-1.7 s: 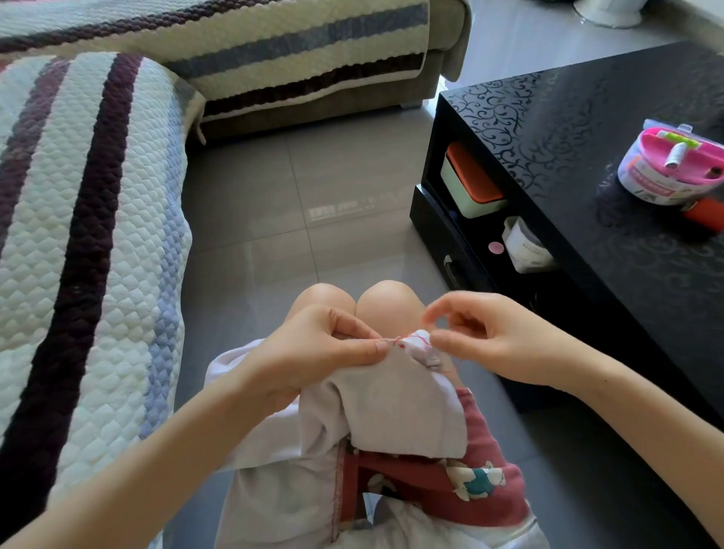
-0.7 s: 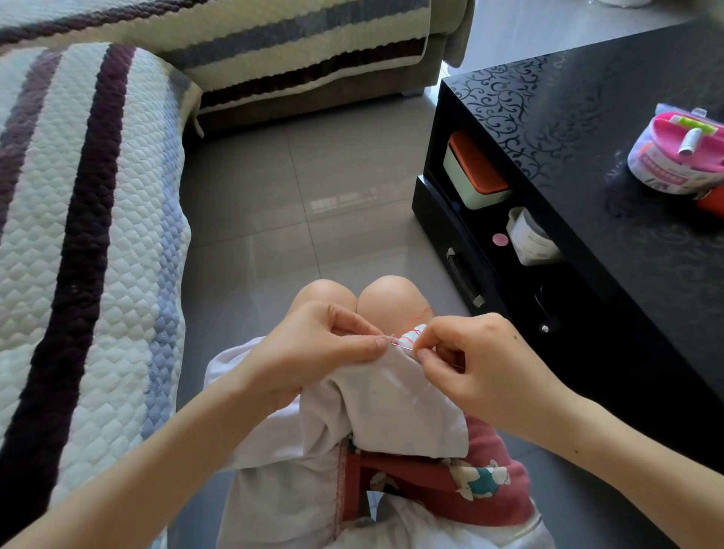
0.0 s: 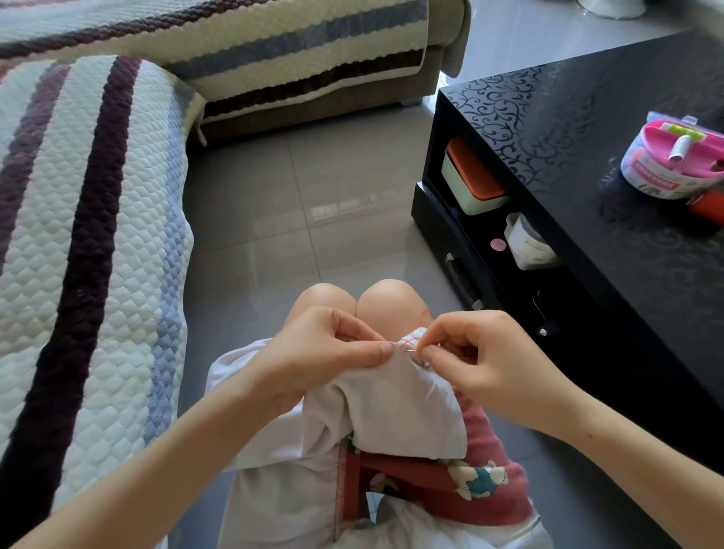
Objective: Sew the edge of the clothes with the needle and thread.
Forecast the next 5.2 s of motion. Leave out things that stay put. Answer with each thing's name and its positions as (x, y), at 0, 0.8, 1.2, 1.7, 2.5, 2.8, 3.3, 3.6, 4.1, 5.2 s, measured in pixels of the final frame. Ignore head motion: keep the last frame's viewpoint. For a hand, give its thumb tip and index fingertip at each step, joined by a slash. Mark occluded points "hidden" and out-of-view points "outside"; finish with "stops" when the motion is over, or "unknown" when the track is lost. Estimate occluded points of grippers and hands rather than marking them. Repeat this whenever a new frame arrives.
white garment with red trim: (351, 413) (351, 416) (350, 413) (350, 412) (352, 418) (348, 418) (345, 424) (344, 426) (342, 431) (346, 424)
sewing needle with red thread: (409, 350) (393, 344) (391, 334) (392, 345) (515, 168) (403, 350) (424, 252) (458, 249) (477, 278) (408, 356)
left hand: (395, 346)/(393, 354) (395, 354)/(401, 362) (407, 353)/(401, 358) (413, 353)/(405, 358) (399, 374)/(402, 376) (392, 364)/(404, 368) (401, 370)/(408, 373) (397, 378)/(409, 384) (391, 379)/(402, 384) (392, 368)/(393, 377)
right hand: (415, 349)/(416, 363) (398, 352)/(398, 357) (404, 348)/(402, 352) (398, 326)/(390, 337) (506, 173)/(508, 171) (405, 347)/(397, 351) (422, 275)/(423, 283) (466, 261)/(464, 269) (485, 288)/(487, 287) (418, 376)/(431, 379)

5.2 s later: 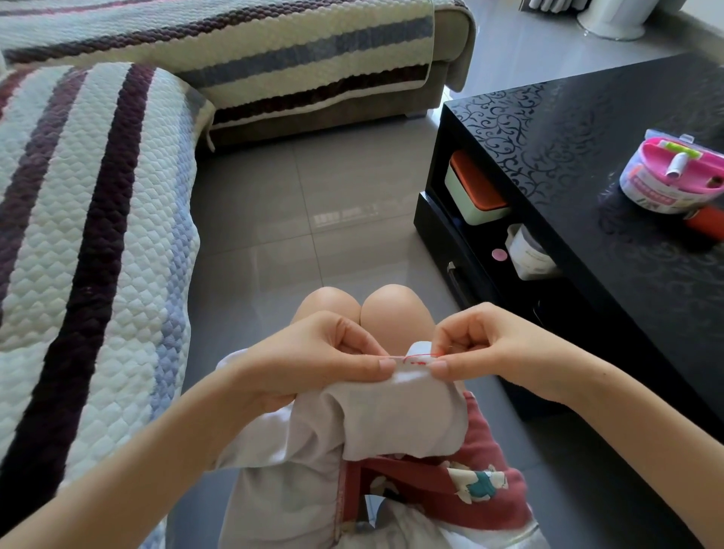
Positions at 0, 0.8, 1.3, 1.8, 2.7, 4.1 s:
left hand: (396, 368)/(397, 376) (395, 357)/(396, 365) (400, 364)/(404, 368) (396, 357)/(399, 362) (398, 356)/(404, 362) (399, 356)/(402, 368)
right hand: (421, 377)/(434, 379) (432, 366)/(426, 374) (422, 370)/(425, 383) (432, 359)/(423, 373) (414, 361)/(410, 373) (406, 360)/(405, 359)

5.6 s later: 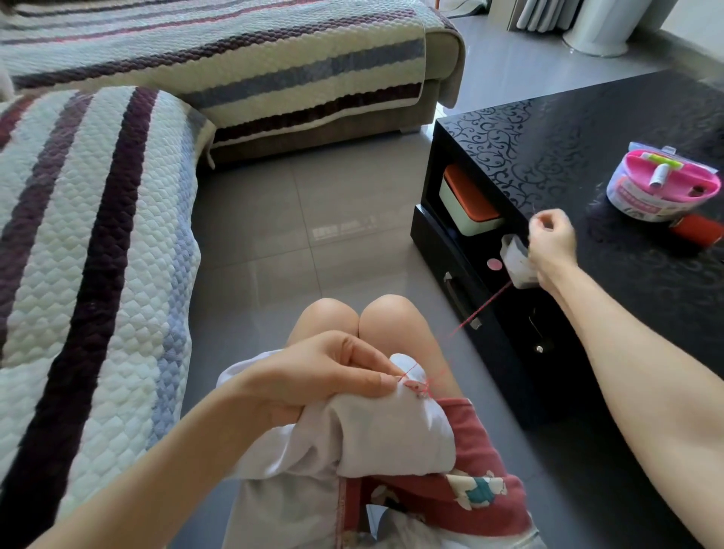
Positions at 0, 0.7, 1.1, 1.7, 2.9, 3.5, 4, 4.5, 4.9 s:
sewing needle with red thread: (536, 224) (414, 322) (447, 292) (460, 303) (416, 367) (414, 368) (410, 369) (411, 364) (409, 360)
left hand: (402, 388)/(410, 391) (395, 380)/(408, 385) (399, 388)/(414, 392) (393, 385)/(411, 391) (397, 361)/(402, 372) (396, 363)/(403, 371) (400, 365)/(403, 373) (402, 364)/(410, 373) (401, 362)/(413, 369)
right hand: (526, 221)/(523, 224) (407, 335)/(415, 341) (452, 298)/(455, 306) (457, 306)/(462, 305) (435, 380)/(433, 390) (432, 378)/(430, 389) (424, 375)/(421, 390) (422, 366)/(414, 374) (425, 369)/(417, 376)

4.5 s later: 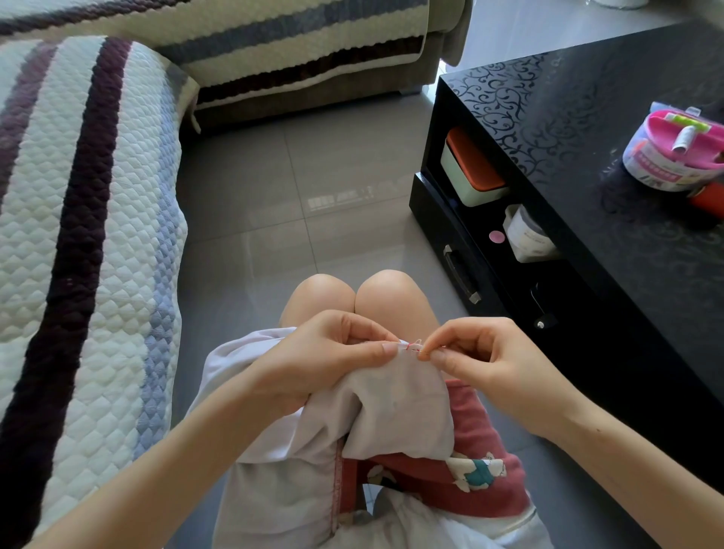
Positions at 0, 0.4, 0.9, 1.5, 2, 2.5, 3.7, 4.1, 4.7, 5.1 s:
sewing needle with red thread: (411, 348) (408, 343) (412, 341) (401, 340) (472, 191) (406, 266) (474, 263) (405, 290) (407, 339) (402, 346)
left hand: (401, 348)/(409, 358) (399, 346)/(413, 354) (409, 344)/(413, 353) (424, 341)/(419, 348) (416, 361)/(421, 363) (401, 360)/(414, 364) (401, 371)/(419, 378) (384, 351)/(400, 355) (381, 345)/(386, 355) (379, 340)/(385, 351)
right hand: (422, 350)/(414, 359) (426, 354)/(417, 360) (426, 348)/(434, 358) (404, 323)/(402, 331) (467, 200)/(476, 206) (406, 272)/(401, 275) (484, 273)/(491, 274) (400, 292)/(393, 302) (419, 340)/(418, 341) (422, 356)/(416, 367)

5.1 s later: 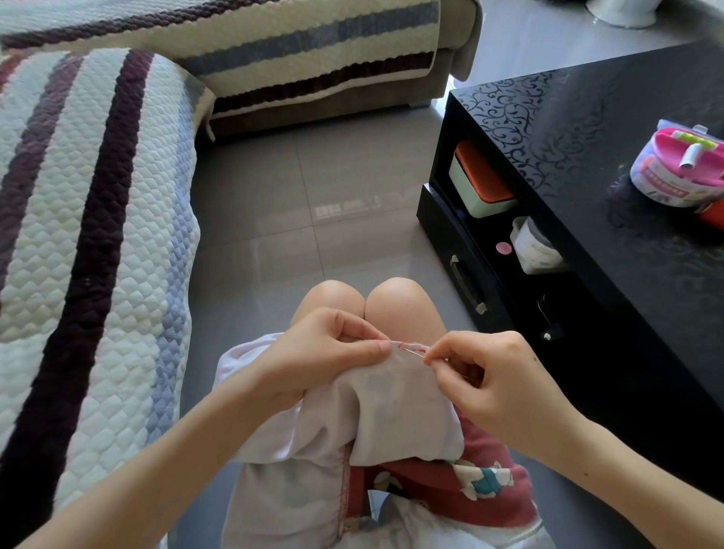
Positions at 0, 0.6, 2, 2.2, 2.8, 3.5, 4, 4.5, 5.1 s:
sewing needle with red thread: (413, 351) (411, 355) (413, 350) (410, 348) (409, 343) (482, 237) (585, 169) (420, 313) (434, 248)
left hand: (389, 345)/(395, 356) (392, 348)/(398, 355) (409, 352)/(417, 362) (415, 351)/(418, 362) (422, 351)/(422, 357) (420, 350)/(419, 368) (411, 361)/(425, 367) (416, 356)/(429, 360) (402, 359)/(422, 370)
right hand: (432, 361)/(426, 372) (433, 364)/(428, 376) (425, 355)/(415, 363) (413, 355)/(419, 362) (411, 342)/(411, 338) (477, 242)/(470, 261) (569, 170)/(564, 170) (411, 338)/(409, 348) (441, 256)/(441, 262)

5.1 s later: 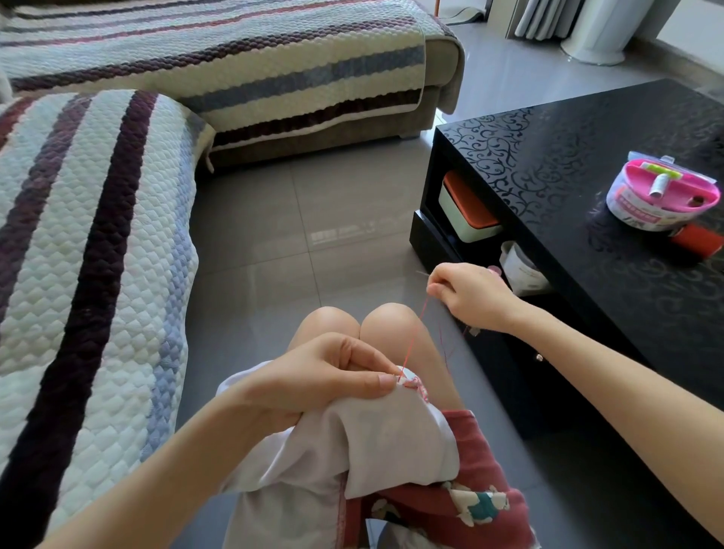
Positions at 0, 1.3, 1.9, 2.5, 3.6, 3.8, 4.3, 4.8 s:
sewing needle with red thread: (424, 274) (418, 371) (409, 380) (405, 382) (409, 377) (408, 375) (406, 360) (391, 373)
left hand: (394, 383)/(413, 393) (394, 378)/(393, 392) (392, 369)/(395, 379) (393, 376)/(398, 385) (404, 376)/(414, 386) (403, 376)/(412, 390) (405, 360)/(410, 370) (414, 371)/(401, 391)
right hand: (431, 282)/(431, 287) (407, 386)/(434, 397) (424, 389)/(421, 401) (419, 391)/(427, 405) (428, 382)/(412, 386) (411, 383)/(408, 389) (409, 373)/(408, 375) (397, 357)/(391, 370)

